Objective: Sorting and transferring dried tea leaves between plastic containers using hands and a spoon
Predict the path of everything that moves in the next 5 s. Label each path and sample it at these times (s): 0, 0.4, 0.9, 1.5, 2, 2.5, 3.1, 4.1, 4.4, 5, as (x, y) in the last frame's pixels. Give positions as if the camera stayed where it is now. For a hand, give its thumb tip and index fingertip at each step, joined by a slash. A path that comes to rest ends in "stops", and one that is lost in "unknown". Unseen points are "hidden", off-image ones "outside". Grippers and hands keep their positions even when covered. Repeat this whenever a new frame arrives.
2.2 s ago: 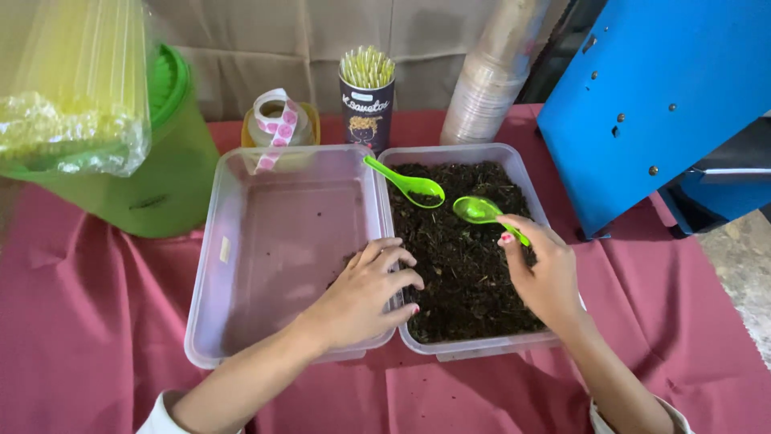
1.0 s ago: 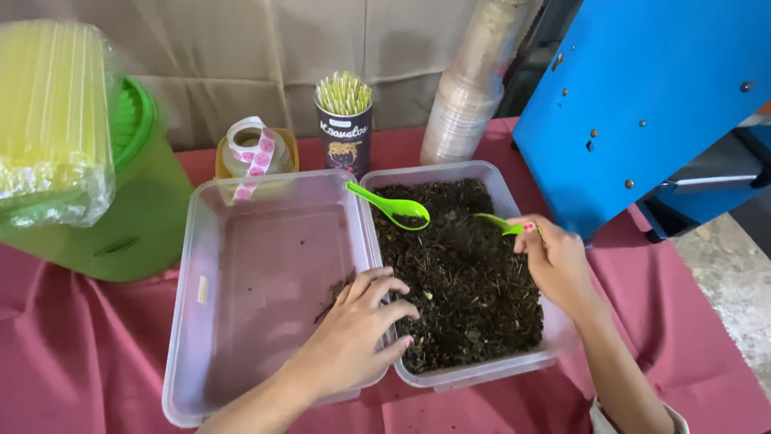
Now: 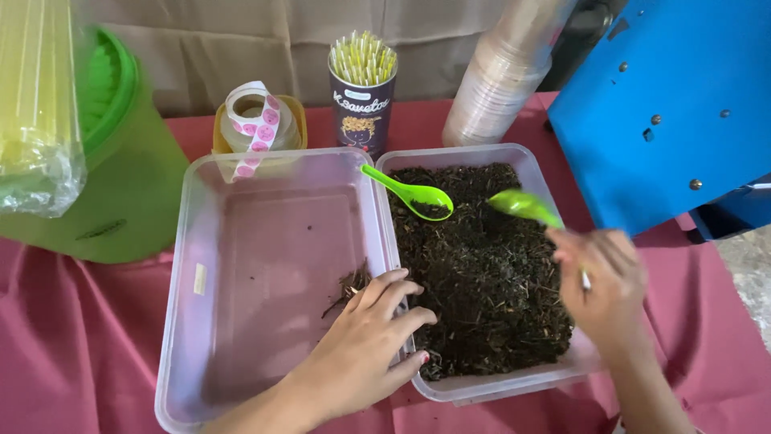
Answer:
green plastic spoon: (540, 212) (532, 211) (518, 241) (517, 249) (511, 256) (494, 270) (516, 259) (495, 270) (485, 303) (481, 320)
left hand: (425, 357)/(431, 323) (429, 358)/(428, 331) (426, 355)/(426, 329) (429, 354)/(425, 328) (428, 352)/(425, 329) (428, 353)/(428, 328) (426, 350)/(432, 323) (426, 334)/(429, 323) (427, 317)/(431, 284) (410, 313)/(430, 290)
right hand: (571, 244)/(550, 233) (561, 243)/(544, 219) (556, 244)/(529, 241) (576, 255)/(535, 249) (563, 261)/(529, 256) (533, 253)/(509, 270) (598, 243)/(555, 257) (575, 262)/(534, 269) (563, 288)/(522, 301) (568, 301)/(526, 314)

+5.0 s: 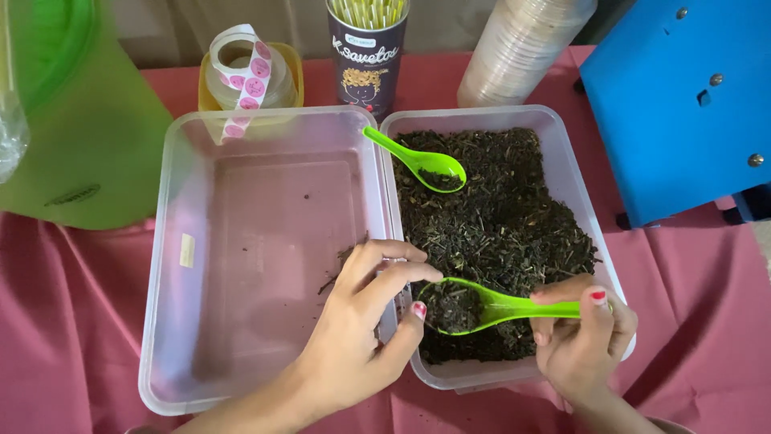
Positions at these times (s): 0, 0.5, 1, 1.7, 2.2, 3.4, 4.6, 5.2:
green plastic spoon: (489, 307) (493, 307) (491, 306) (492, 311) (495, 312) (502, 307) (517, 266) (536, 253)
left hand: (411, 304)/(435, 280) (386, 284)/(420, 273) (378, 286)/(401, 272) (448, 312)/(445, 309) (448, 310)/(441, 316) (465, 296)/(465, 292) (340, 280)/(341, 282) (327, 283)/(344, 282)
right hand: (591, 294)/(541, 304) (596, 282)/(545, 302) (596, 281)/(540, 303) (580, 291)/(534, 303) (578, 288)/(531, 303) (588, 278)/(532, 297) (604, 243)/(559, 263) (621, 224)/(577, 248)

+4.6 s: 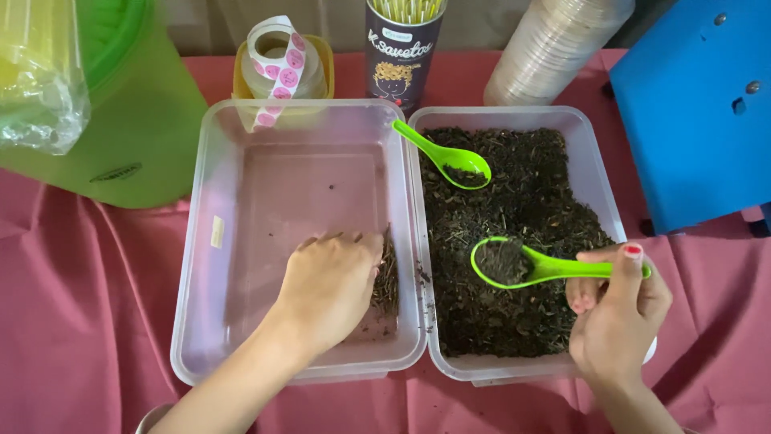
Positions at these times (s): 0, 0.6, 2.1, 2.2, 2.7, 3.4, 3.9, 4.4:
green plastic spoon: (538, 265) (559, 253) (553, 260) (556, 260) (543, 279) (535, 311) (531, 310) (532, 305)
left hand: (362, 269)/(362, 271) (349, 272)/(365, 271) (377, 236)/(376, 224) (408, 255)/(405, 236) (485, 270)/(501, 259) (501, 305)/(506, 286) (486, 280)/(508, 260) (480, 293)/(511, 250)
right hand: (630, 246)/(582, 264) (649, 228)/(601, 250) (637, 235)/(594, 250) (644, 232)/(594, 252) (623, 240)/(577, 267) (600, 260)/(560, 290) stops

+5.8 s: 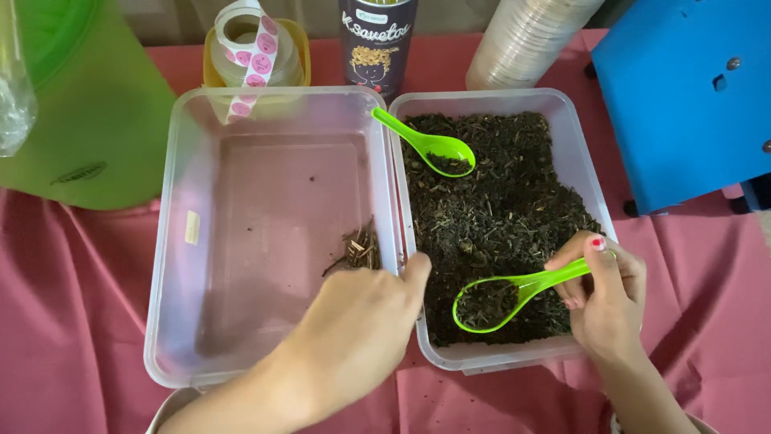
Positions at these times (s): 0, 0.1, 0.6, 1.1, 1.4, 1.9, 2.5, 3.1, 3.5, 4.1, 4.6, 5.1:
green plastic spoon: (520, 288) (521, 288) (526, 276) (529, 246) (504, 252) (488, 234) (490, 231) (483, 240) stops
left hand: (376, 308)/(403, 292) (377, 313)/(408, 293) (426, 277)/(412, 253) (440, 290)/(433, 259) (439, 285)/(436, 255) (414, 370)/(464, 258) (418, 364)/(457, 225) (387, 333)/(388, 205) (386, 319)/(378, 199) (381, 309)/(376, 203) (378, 302)/(368, 217) (416, 371)/(434, 229)
right hand: (593, 239)/(551, 270) (594, 241)/(552, 267) (605, 231)/(560, 263) (539, 330)/(540, 295) (525, 297)/(524, 282) (519, 252)/(528, 264) (531, 238)/(537, 247) (411, 422)/(391, 327) (407, 420)/(387, 313) (431, 311)/(427, 248) (396, 304)/(405, 225) (424, 276)/(459, 293)

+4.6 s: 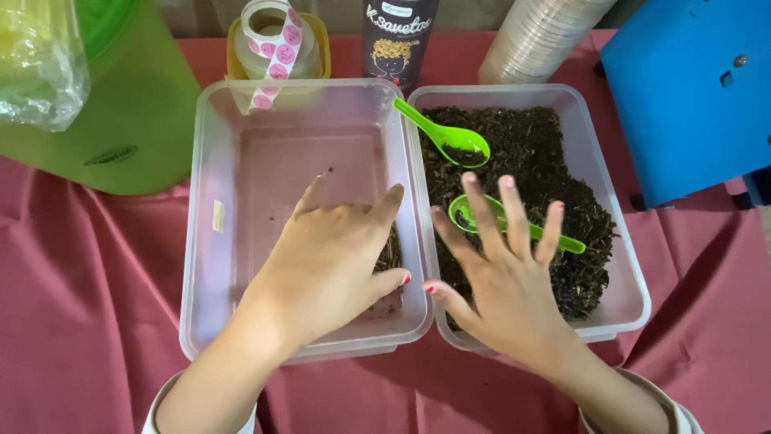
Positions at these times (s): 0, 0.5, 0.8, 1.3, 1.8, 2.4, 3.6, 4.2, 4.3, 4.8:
left hand: (405, 282)/(396, 200) (436, 353)/(460, 211) (424, 344)/(451, 209) (387, 341)/(438, 215) (392, 347)/(438, 228) (403, 333)/(438, 221) (401, 324)/(432, 221) (401, 288)/(425, 214) (402, 280)/(409, 208) (399, 289)/(412, 236)
right hand: (422, 285)/(431, 209) (450, 257)/(483, 275) (431, 350)/(444, 285) (434, 347)/(443, 292) (395, 365)/(386, 313) (412, 316)/(402, 253) (389, 312)/(373, 268) (386, 315)/(372, 263) (385, 319)/(381, 271) (381, 328)/(387, 270)

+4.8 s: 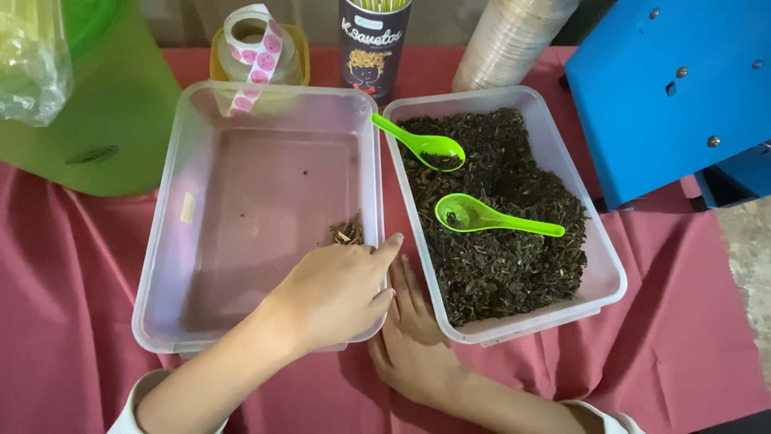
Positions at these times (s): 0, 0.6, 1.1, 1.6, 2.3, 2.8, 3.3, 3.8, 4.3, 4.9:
left hand: (386, 289)/(394, 237) (387, 291)/(392, 238) (372, 344)/(393, 241) (380, 330)/(403, 234) (385, 327)/(429, 235) (390, 328)/(426, 242) (383, 334)/(421, 242) (443, 326)/(460, 323) (446, 325)/(442, 325) (453, 323)/(439, 332)
right hand: (370, 334)/(372, 274) (367, 332)/(372, 274) (375, 351)/(383, 288) (387, 373)/(398, 298) (393, 368)/(392, 312) (422, 373)/(408, 319) (381, 403)/(389, 316) (404, 376)/(391, 352) (431, 375)/(409, 355) (432, 373)/(421, 361)

